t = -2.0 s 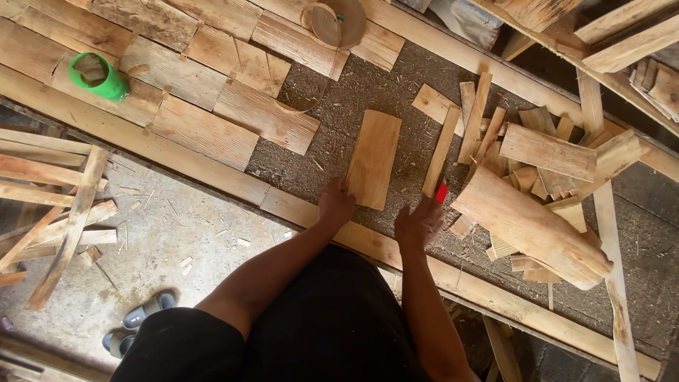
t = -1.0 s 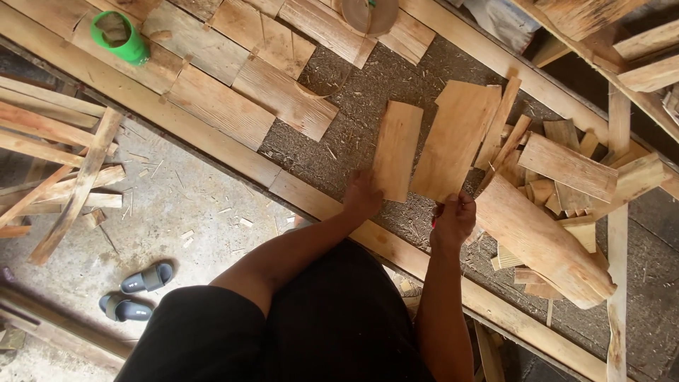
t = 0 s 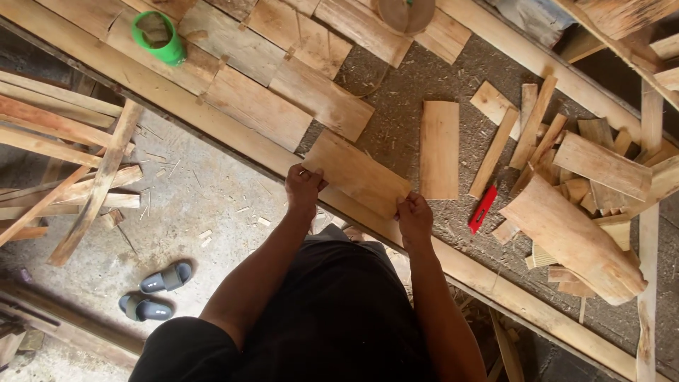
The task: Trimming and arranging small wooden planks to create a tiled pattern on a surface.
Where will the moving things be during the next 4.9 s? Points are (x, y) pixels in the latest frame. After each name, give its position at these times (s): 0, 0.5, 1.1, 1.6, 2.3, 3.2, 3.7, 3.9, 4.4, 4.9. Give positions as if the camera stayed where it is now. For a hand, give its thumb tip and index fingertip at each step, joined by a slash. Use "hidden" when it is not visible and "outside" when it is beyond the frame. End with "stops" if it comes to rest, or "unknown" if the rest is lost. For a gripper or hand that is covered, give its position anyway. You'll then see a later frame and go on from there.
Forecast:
wide tan wooden plank: (356, 175) (346, 169) (340, 161) (336, 160) (332, 159) (341, 156) (329, 152) stops
left hand: (319, 169)/(311, 164) (286, 167)/(285, 152) (290, 169)/(293, 153) (291, 167)/(294, 152) (289, 166)/(294, 152) (314, 148)/(305, 134) (312, 149)/(313, 125) stops
right hand: (398, 198)/(400, 196) (396, 191)/(402, 186) (391, 182)/(396, 179) (386, 182)/(395, 183) (379, 184)/(396, 177) (376, 184)/(397, 176) (371, 154)/(374, 153) (363, 139)/(366, 142) (359, 134)/(363, 142) (360, 133)/(363, 139)

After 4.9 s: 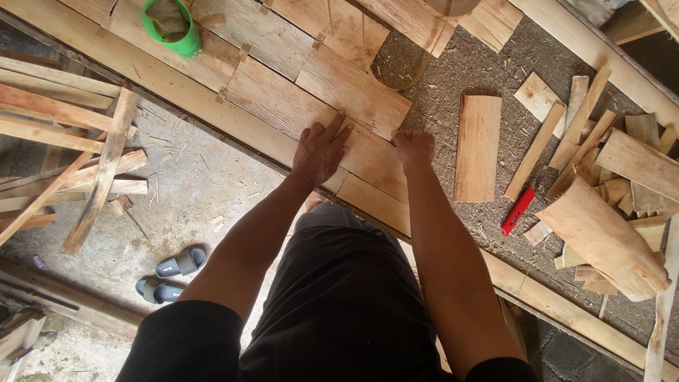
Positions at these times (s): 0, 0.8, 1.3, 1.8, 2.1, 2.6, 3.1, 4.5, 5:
light wooden plank with a dark reddish edge: (478, 149) (478, 149) (478, 149) (478, 149) (478, 149) (472, 151) (472, 150) (463, 143) (435, 103)
wide tan wooden plank: (375, 161) (375, 161) (375, 161) (385, 170) stops
curled strip of brown paper tape: (412, 84) (412, 84) (412, 84) (412, 84) (412, 84) (412, 84) (412, 84) outside outside
left hand: (347, 151)/(350, 126) (345, 151)/(350, 126) (347, 153)/(350, 128) (346, 152)/(350, 126) (340, 149)/(348, 126) (339, 153)/(347, 129) (343, 143)/(347, 131) outside (366, 62)/(369, 58)
right hand: (393, 133)/(396, 139) (377, 176)/(382, 163) (401, 181)/(403, 170) (401, 206)/(408, 196) (424, 202)/(433, 193) (447, 197)/(484, 181) (450, 194)/(487, 180) (457, 188)/(489, 169) (462, 142)/(486, 104)

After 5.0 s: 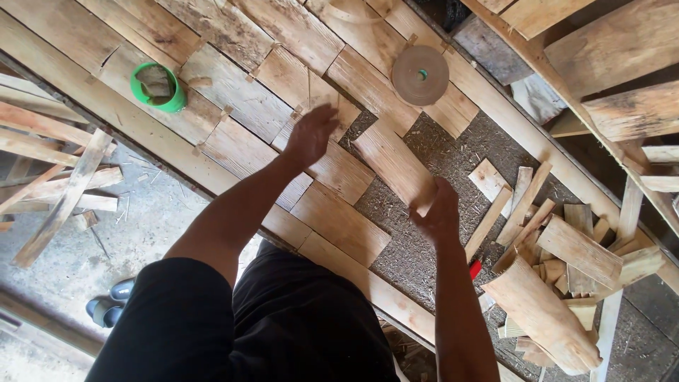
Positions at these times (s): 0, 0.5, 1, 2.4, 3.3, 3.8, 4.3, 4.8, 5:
light wooden plank with a dark reddish edge: (395, 164) (388, 154) (387, 151) stops
left hand: (331, 123)/(335, 119) (330, 147)/(343, 136) (331, 149)/(345, 136) (328, 146)/(344, 135) stops
right hand: (412, 207)/(435, 177) (413, 197)/(420, 159) (408, 195)/(417, 158) stops

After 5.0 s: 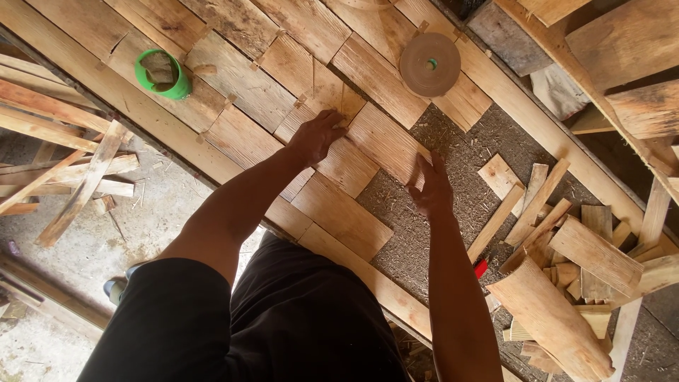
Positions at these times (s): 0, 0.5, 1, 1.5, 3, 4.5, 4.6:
left hand: (328, 139)/(345, 130) (326, 140)/(346, 129) (327, 141)/(344, 128) (333, 137)/(342, 129) (346, 145)/(365, 125) stops
right hand: (406, 190)/(421, 154) (407, 189)/(420, 152) (406, 188)/(420, 153) (406, 187)/(419, 151) (407, 186)/(416, 152) (423, 255)/(439, 245) (423, 255)/(439, 245)

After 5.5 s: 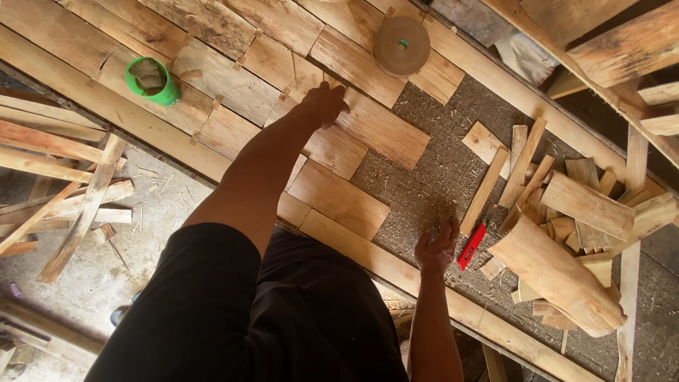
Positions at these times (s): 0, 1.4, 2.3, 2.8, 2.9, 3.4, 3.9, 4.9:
left hand: (326, 122)/(350, 114) (330, 135)/(341, 108) (330, 135)/(340, 110) (329, 135)/(340, 110) (330, 134)/(340, 109) (329, 134)/(339, 109) (327, 134)/(338, 110) (331, 135)/(337, 98)
right hand: (429, 229)/(444, 219) (352, 170)/(360, 175) (413, 172)/(415, 170) (408, 174)/(410, 172) (407, 174)/(410, 172) (407, 174)/(409, 172) (401, 165)/(418, 157) (400, 168)/(414, 134)

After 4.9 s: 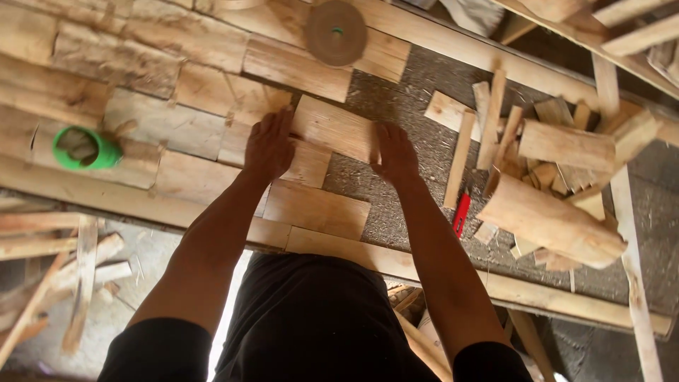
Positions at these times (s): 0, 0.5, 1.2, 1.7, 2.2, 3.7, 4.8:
light wooden plank with a dark reddish edge: (337, 129) (421, 167) (443, 204) stops
long pale wooden plank: (567, 146) (567, 146) (567, 146) (598, 150) (389, 128) (347, 136) (345, 134)
left hand: (294, 146)/(289, 107) (300, 148)/(298, 115) (300, 150)/(297, 124) (303, 150)/(302, 126) (302, 147)/(295, 120) stops
right hand: (373, 160)/(379, 123) (420, 207)/(453, 185) (537, 167)/(546, 162) (552, 162)/(563, 163) (429, 130)/(423, 123) (401, 142)/(402, 135) (382, 153)/(389, 152)

